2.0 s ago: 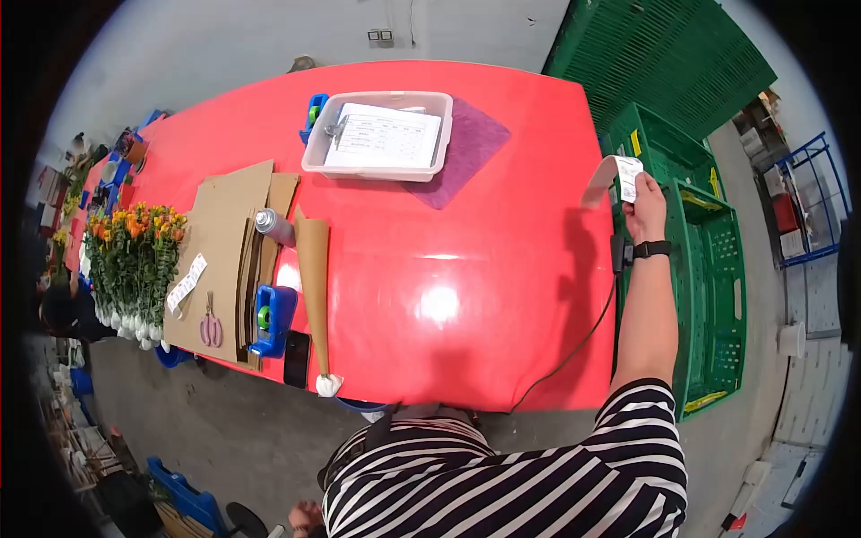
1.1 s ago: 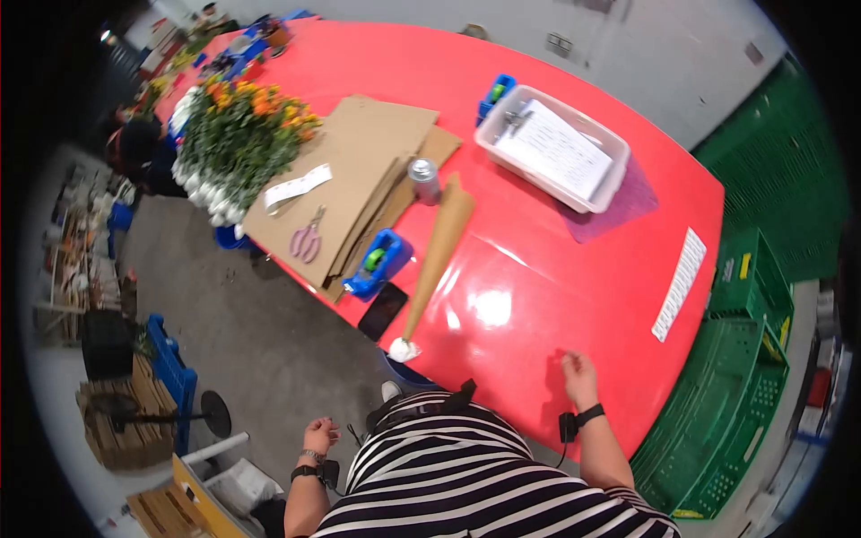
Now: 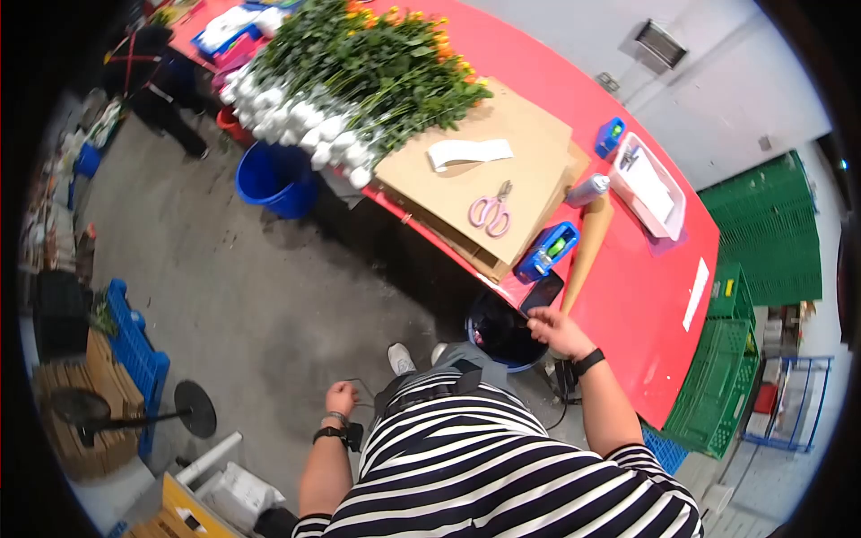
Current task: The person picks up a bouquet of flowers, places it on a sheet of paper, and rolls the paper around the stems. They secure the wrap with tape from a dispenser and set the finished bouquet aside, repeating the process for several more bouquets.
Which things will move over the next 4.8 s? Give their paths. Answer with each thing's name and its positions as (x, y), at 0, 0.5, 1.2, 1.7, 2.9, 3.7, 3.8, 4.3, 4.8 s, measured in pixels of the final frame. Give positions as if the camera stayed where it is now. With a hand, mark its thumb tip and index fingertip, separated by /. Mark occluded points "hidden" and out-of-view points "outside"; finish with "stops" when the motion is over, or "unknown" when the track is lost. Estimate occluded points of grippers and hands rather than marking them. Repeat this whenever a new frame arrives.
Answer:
white plastic tub with clipboard: (648, 187) (648, 187) (646, 194) (653, 123) (550, 99) stops
pink-handled scissors: (491, 211) (491, 211) (491, 211) (491, 211) (496, 200) (545, 217) stops
short white label strip: (471, 151) (471, 151) (471, 151) (471, 151) (471, 151) (469, 159) (463, 165) (502, 192) (613, 217)
left hand: (350, 385)/(353, 384) (302, 389)/(299, 385) (274, 300)/(274, 306) (295, 258)/(294, 263) (360, 125)/(355, 132) (451, 156)/(450, 147) (444, 165)/(439, 162) (519, 187)/(518, 189) (399, 171)/(397, 177)
right hand: (531, 323)/(529, 315) (645, 189)/(636, 185) (634, 207)/(629, 209) (649, 141)/(646, 143) (477, 200)/(497, 203) (543, 213)/(544, 222) (556, 215)/(555, 221) (545, 181)/(537, 179) (641, 211)/(639, 210)

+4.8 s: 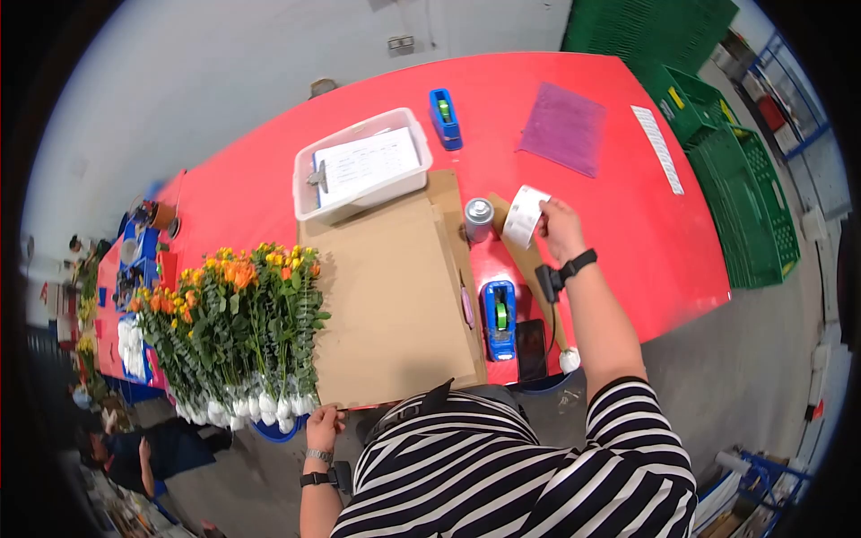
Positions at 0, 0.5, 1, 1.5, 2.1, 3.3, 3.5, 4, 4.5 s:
short white label strip: (523, 215) (474, 170) stops
orange and yellow rose bouquet: hidden hidden hidden (192, 352) (172, 394) (458, 447) (447, 482) (433, 428) (400, 350)
left hand: (333, 407)/(337, 407) (321, 452)/(327, 453) (234, 396)/(234, 395) (216, 381)/(207, 378) (207, 434)/(204, 431) (453, 495)/(456, 473) (420, 497)/(448, 481) (410, 426)/(400, 396) (390, 404)/(386, 389)
right hand: (541, 202)/(538, 201) (520, 174)/(516, 171) (557, 356)/(554, 364) (525, 439)/(525, 448) (522, 446)/(522, 451) (469, 461)/(457, 457) (471, 471)/(463, 466) (457, 449)/(448, 442) (444, 406)/(445, 393)

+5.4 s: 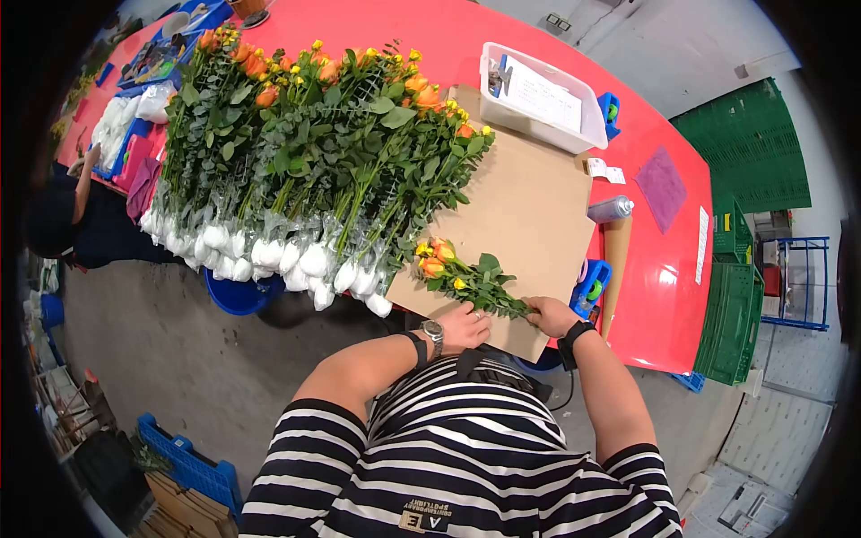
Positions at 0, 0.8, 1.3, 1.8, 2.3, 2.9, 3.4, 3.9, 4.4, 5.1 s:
orange and yellow rose bouquet: (474, 282) (524, 282) (532, 284) (512, 303) (534, 325) (574, 377) (557, 364) (551, 374) (526, 381) (563, 356)
brown kraft paper sheet: (498, 256) (526, 278) (510, 279) (481, 291) (501, 308) (552, 368) (527, 345) (519, 362) (508, 375) (549, 351)
left hand: (472, 338)/(482, 330) (494, 272)/(486, 270) (531, 298)/(528, 279) (512, 330)/(524, 310) (529, 352)/(532, 328) (558, 392)/(539, 367) (548, 387)/(545, 359) (550, 392)/(543, 367) (526, 386)/(517, 362) (554, 370)/(539, 348)
right hand: (530, 319)/(523, 306) (587, 304)/(593, 297) (529, 310)/(547, 297) (540, 339)/(547, 330) (550, 364)/(559, 355) (572, 372)/(584, 364) (554, 393)/(563, 382) (556, 389)/(563, 373) (613, 319)/(608, 317) (576, 328)/(573, 337)

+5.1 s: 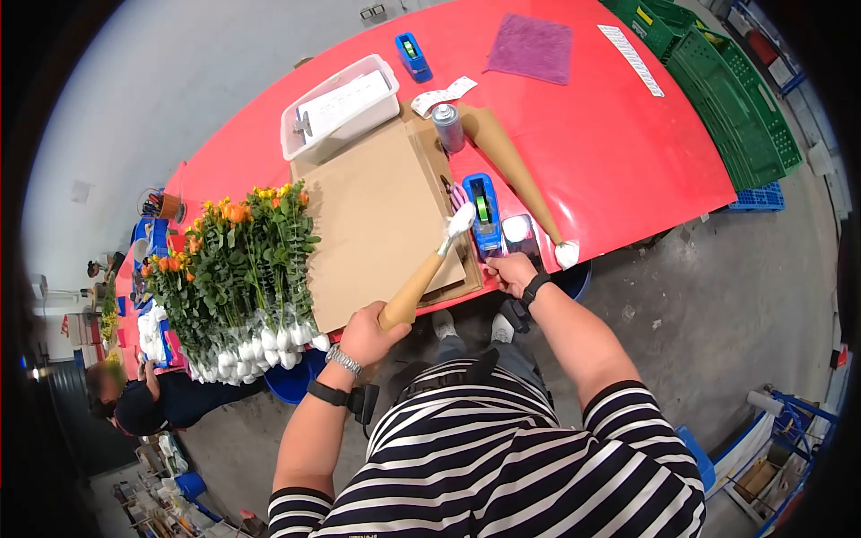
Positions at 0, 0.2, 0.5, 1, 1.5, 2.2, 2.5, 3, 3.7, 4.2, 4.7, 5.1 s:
orange and yellow rose bouquet: (394, 313) (403, 299) (410, 296) (423, 300) (437, 311) (562, 153) (538, 152) (545, 153) stops
brown kraft paper sheet: (394, 313) (403, 299) (409, 296) (423, 300) (437, 311) (559, 147) (535, 147) (542, 145) stops
orange and yellow rose bouquet: hidden hidden hidden hidden hidden hidden hidden (288, 254) (322, 258) (349, 288) (399, 305) (433, 288)
left hand: (408, 329)/(391, 315) (414, 313)/(399, 304) (421, 311)/(407, 305) (439, 308)/(428, 303) (431, 280)/(459, 319) (406, 330)/(392, 314) (333, 346)/(327, 350) (306, 288)/(292, 283) (321, 308)/(306, 294) (360, 339)/(352, 330) (424, 342)/(426, 319) (412, 304)/(407, 283)
right hand: (488, 258)/(488, 269) (489, 262)/(494, 274) (481, 274)/(488, 282) (441, 296)/(451, 300) (464, 315)/(470, 303) (586, 222)/(597, 220) (570, 215)/(575, 206) (555, 317)/(561, 310) (429, 317)/(434, 307) (452, 334)/(457, 323) (445, 332)/(433, 323) (453, 322)/(442, 304)

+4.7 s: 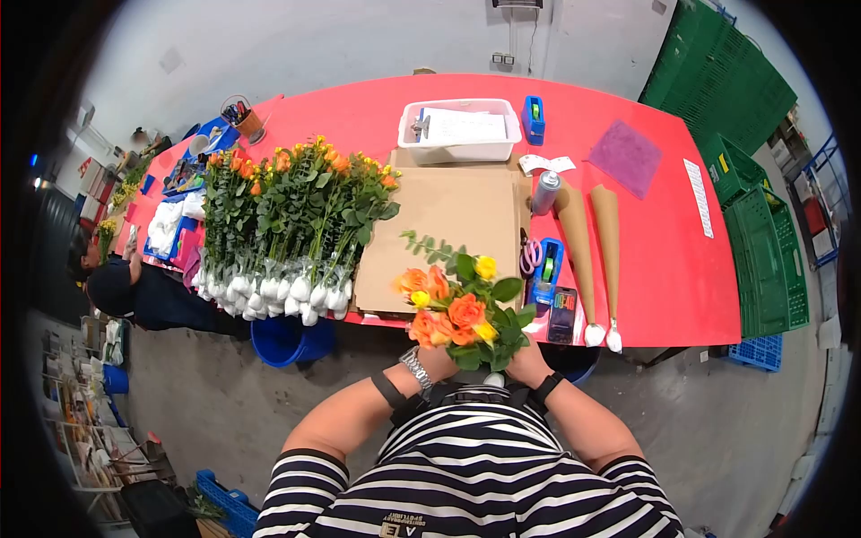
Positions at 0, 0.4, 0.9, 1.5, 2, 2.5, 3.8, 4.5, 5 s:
orange and yellow rose bouquet: (467, 309) (492, 302) (401, 253) (401, 260) (407, 247) (400, 271) (441, 304) (438, 318) (402, 329)
brown kraft paper sheet: (444, 229) (439, 239) (410, 239) (430, 261) (399, 254) (396, 278) (423, 296) (415, 311) (394, 330)
left hand: (475, 349)/(487, 330) (458, 320)/(461, 300) (414, 319)/(413, 316) (421, 269)/(417, 271) (439, 270)/(437, 256) (444, 301)/(451, 289) (471, 352)/(466, 325) (475, 353)/(472, 331) (428, 344)/(425, 325)
right hand: (494, 349)/(488, 337) (508, 342)/(505, 323) (479, 295)/(484, 283) (490, 267)/(496, 256) (454, 292)/(468, 271) (461, 315)/(473, 300) (495, 363)/(508, 355) (493, 351)/(504, 340) (548, 289)/(553, 288)

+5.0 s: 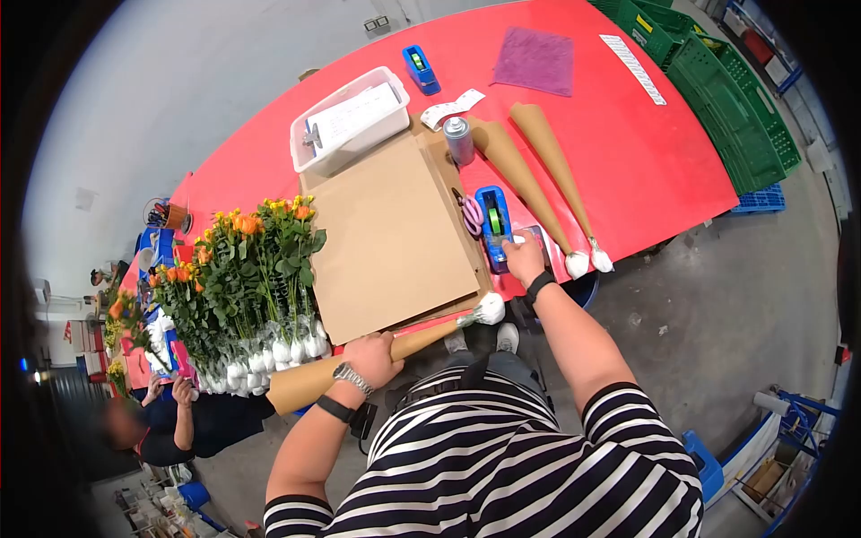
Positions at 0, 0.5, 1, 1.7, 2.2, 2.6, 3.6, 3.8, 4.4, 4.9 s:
orange and yellow rose bouquet: (366, 363) (390, 332) (420, 310) (409, 342) (540, 156) (534, 161) stops
brown kraft paper sheet: (361, 366) (390, 332) (420, 310) (388, 346) (536, 149) (529, 153) stops
orange and yellow rose bouquet: hidden hidden hidden hidden hidden hidden (195, 333) (226, 332) (453, 333) (459, 269)
left hand: (399, 363)/(388, 345) (402, 344)/(388, 331) (433, 324)/(422, 313) (468, 354)/(448, 298) (413, 369)/(399, 343) (289, 380)/(286, 381) (215, 373)/(214, 369) (252, 385)/(253, 377) (408, 374)/(417, 363) (427, 338)/(426, 301)
right hand: (504, 241)/(511, 236) (496, 284)/(499, 289) (431, 306)/(441, 309) (500, 341)/(502, 309) (572, 226)/(582, 208) (567, 246)/(575, 234) (474, 326)/(480, 321) (417, 336)/(421, 327) (440, 386)/(426, 358) (456, 341)/(457, 336)

